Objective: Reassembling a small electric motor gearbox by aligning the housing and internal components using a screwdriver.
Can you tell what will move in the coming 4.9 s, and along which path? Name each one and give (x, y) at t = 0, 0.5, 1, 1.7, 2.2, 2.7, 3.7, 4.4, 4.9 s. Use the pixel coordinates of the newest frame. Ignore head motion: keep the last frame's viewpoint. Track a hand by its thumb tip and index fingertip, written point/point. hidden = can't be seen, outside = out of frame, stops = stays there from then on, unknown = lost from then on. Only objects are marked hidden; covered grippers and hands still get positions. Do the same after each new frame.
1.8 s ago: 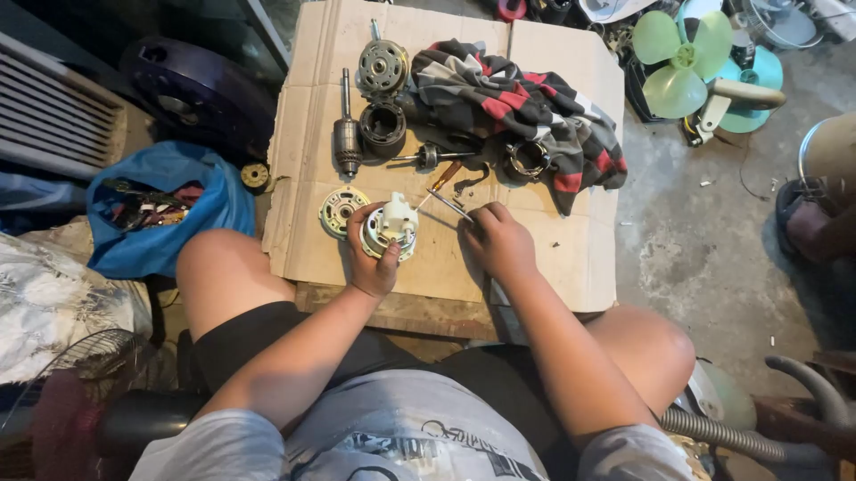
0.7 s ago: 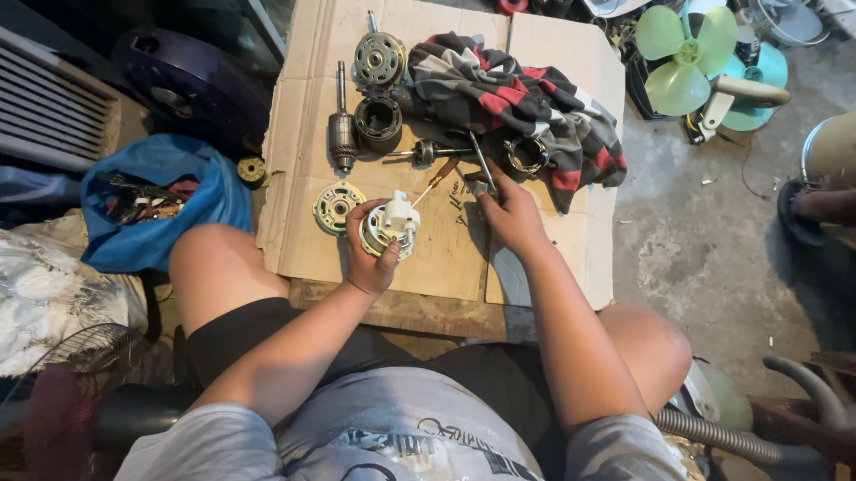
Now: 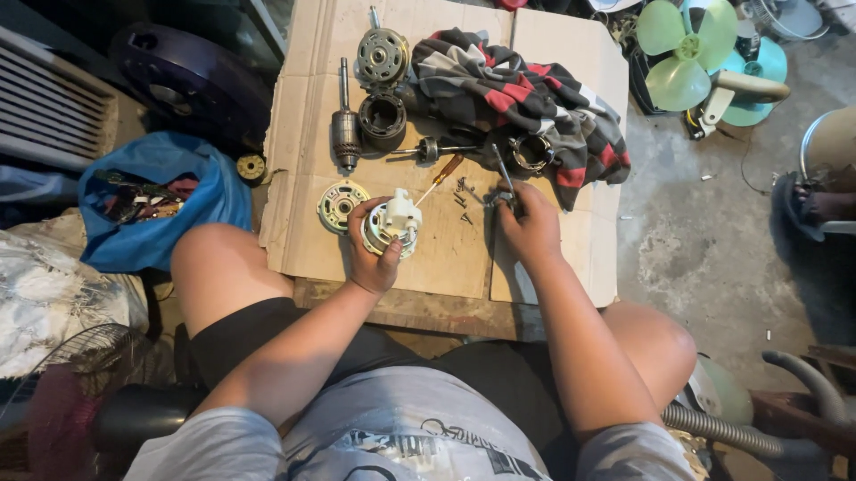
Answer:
metal motor end cover with white plastic gearbox: (393, 223) (382, 223) (317, 196) (385, 218) (414, 246) (422, 252) (435, 258) stops
green-handled screwdriver: (507, 183) (466, 210) (458, 204) (525, 192) (517, 213) (466, 227) (491, 223) (485, 221) (485, 219)
left hand: (401, 242)/(377, 204) (380, 240)/(362, 204) (299, 210)/(296, 180) (381, 231)/(367, 192) (375, 219)/(413, 206) (404, 227)/(435, 215) (415, 232)/(426, 236) (420, 238)/(430, 234) (409, 232)/(428, 232)
right hand: (498, 203)/(503, 187) (464, 233)/(470, 211) (459, 227)/(465, 208) (512, 212)/(519, 201) (509, 209)/(508, 207) (466, 234)/(467, 219) (466, 241)/(467, 230) (460, 245)/(461, 233) (460, 244)/(461, 233)

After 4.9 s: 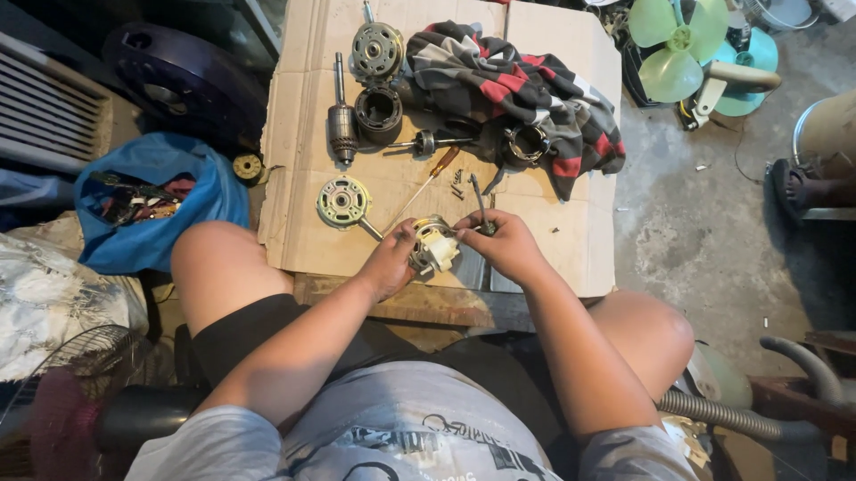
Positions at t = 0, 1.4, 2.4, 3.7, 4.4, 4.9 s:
metal motor end cover with white plastic gearbox: (433, 249) (435, 252) (437, 257) (438, 253) (412, 209) (423, 216)
green-handled screwdriver: (481, 208) (483, 209) (463, 207) (496, 201) (485, 215) (484, 223)
left hand: (406, 225)/(425, 225) (413, 226)/(430, 225) (430, 239)/(438, 239) (414, 228)/(430, 241) (413, 212)/(403, 220) (435, 226)/(414, 202)
right hand: (457, 233)/(458, 223) (456, 236)/(459, 227) (446, 249)/(448, 242) (473, 217)/(476, 215) (496, 232)/(492, 210) (494, 240)/(491, 220)

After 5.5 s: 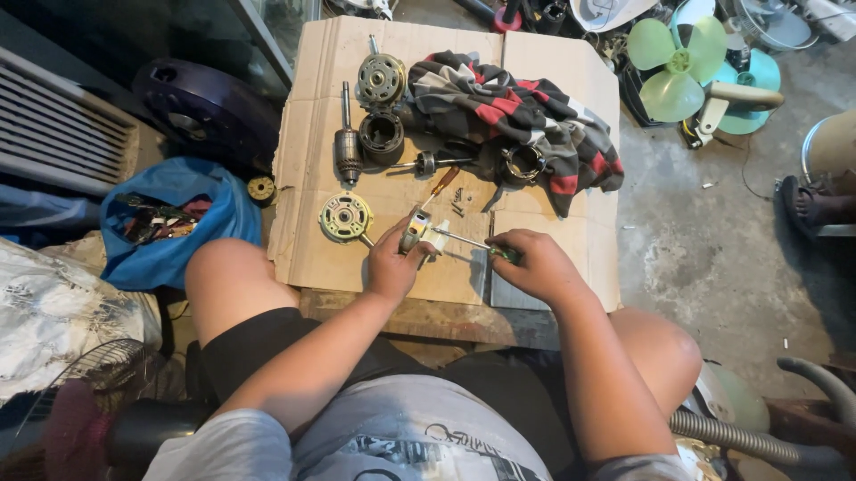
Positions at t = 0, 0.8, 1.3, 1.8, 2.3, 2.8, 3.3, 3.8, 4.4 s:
left hand: (435, 247)/(418, 224) (445, 246)/(427, 229) (447, 233)/(427, 224) stops
right hand: (493, 261)/(489, 243) (491, 263)/(492, 240) (494, 251)/(494, 234) (494, 242)/(492, 235) (494, 241)/(492, 234) (487, 257)/(494, 228) (493, 240)/(489, 237) (488, 250)/(493, 231) (489, 254)/(484, 237)

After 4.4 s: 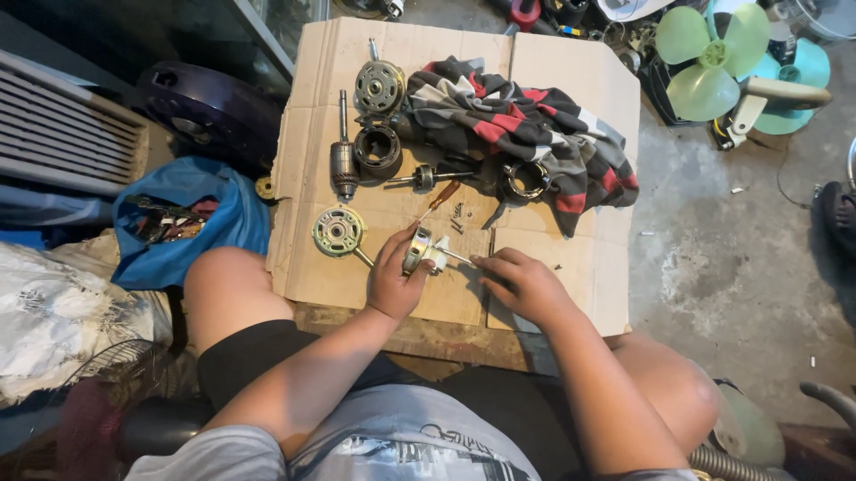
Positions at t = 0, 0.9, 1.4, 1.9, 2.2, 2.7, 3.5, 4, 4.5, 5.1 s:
green-handled screwdriver: (480, 266) (482, 272) (483, 274) (482, 280) (482, 273) (492, 269) (479, 281) (491, 269) (492, 267) (494, 281)
left hand: (435, 263)/(421, 236) (437, 266)/(425, 241) (437, 270)/(425, 243) (436, 274)/(426, 243) (434, 269)/(424, 241) (411, 251)/(402, 247) (394, 253)/(404, 257) (418, 254)/(415, 254) (427, 268)/(419, 248) (432, 260)/(422, 251)
right hand: (483, 282)/(478, 264) (484, 279)/(475, 265) (484, 277)/(475, 268) (484, 288)/(476, 273) (484, 287)/(484, 280) (492, 287)/(492, 276) (484, 296)/(475, 277) (493, 284)/(485, 260) (491, 278)/(485, 256) (503, 293)/(494, 276)

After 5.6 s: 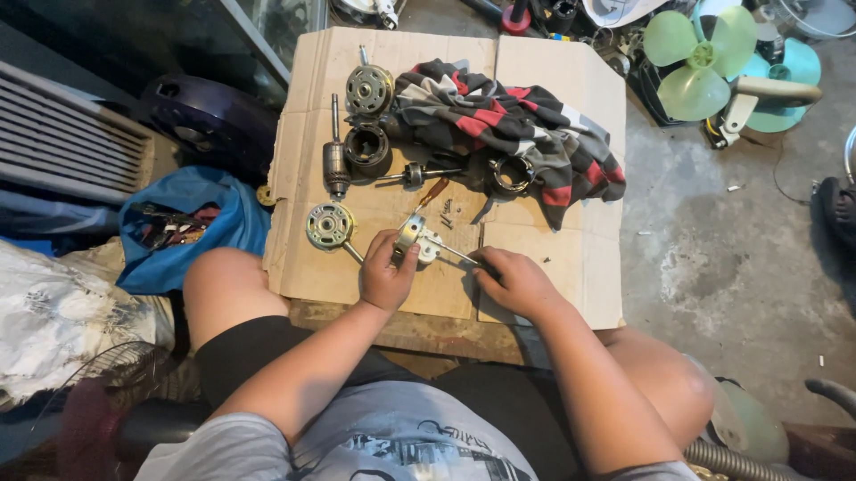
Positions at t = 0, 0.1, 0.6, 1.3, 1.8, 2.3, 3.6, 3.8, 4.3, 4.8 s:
left hand: (415, 244)/(408, 241) (415, 245)/(406, 240) (414, 246)/(406, 240) (416, 246)/(408, 240) (416, 247)/(408, 236) (418, 251)/(411, 238) (412, 245)/(408, 235) (409, 242)/(408, 236) (401, 244)/(402, 240) (395, 243)/(396, 238)

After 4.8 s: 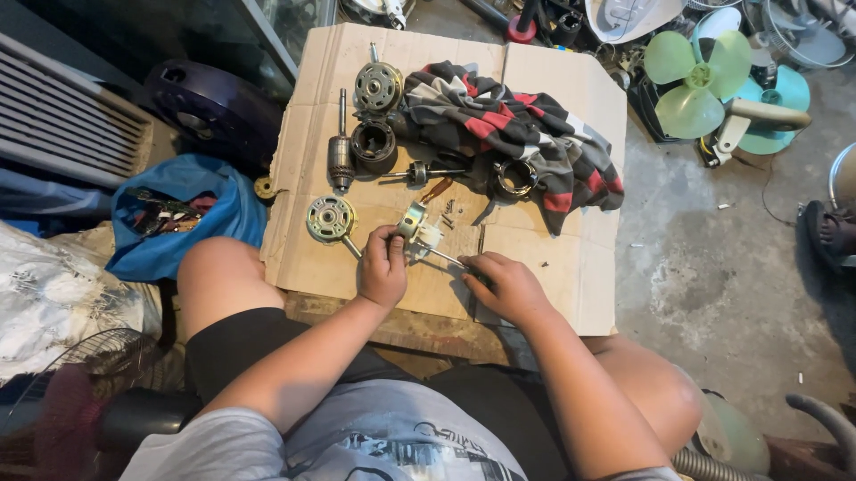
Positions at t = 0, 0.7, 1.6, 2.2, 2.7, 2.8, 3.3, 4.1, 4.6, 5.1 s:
green-handled screwdriver: (463, 265) (463, 260) (464, 271) (477, 277) (494, 260) (492, 259) (475, 261) (467, 265) (467, 270) (469, 274)
left hand: (397, 238)/(398, 234) (399, 233)/(402, 236) (403, 239)/(409, 242) (382, 238)/(391, 241) (422, 254)/(390, 247) (419, 256)/(386, 235) (426, 258)/(389, 217) (417, 256)/(408, 224) (412, 248)/(395, 238) (410, 251)/(399, 237)
right hand: (465, 279)/(462, 262) (468, 277)/(463, 261) (465, 282)/(462, 270) (484, 294)/(481, 276) (502, 278)/(498, 259) (499, 274)/(496, 256) (485, 276)/(479, 257) (473, 278)/(464, 261) (473, 284)/(466, 266) (482, 289)/(471, 276)

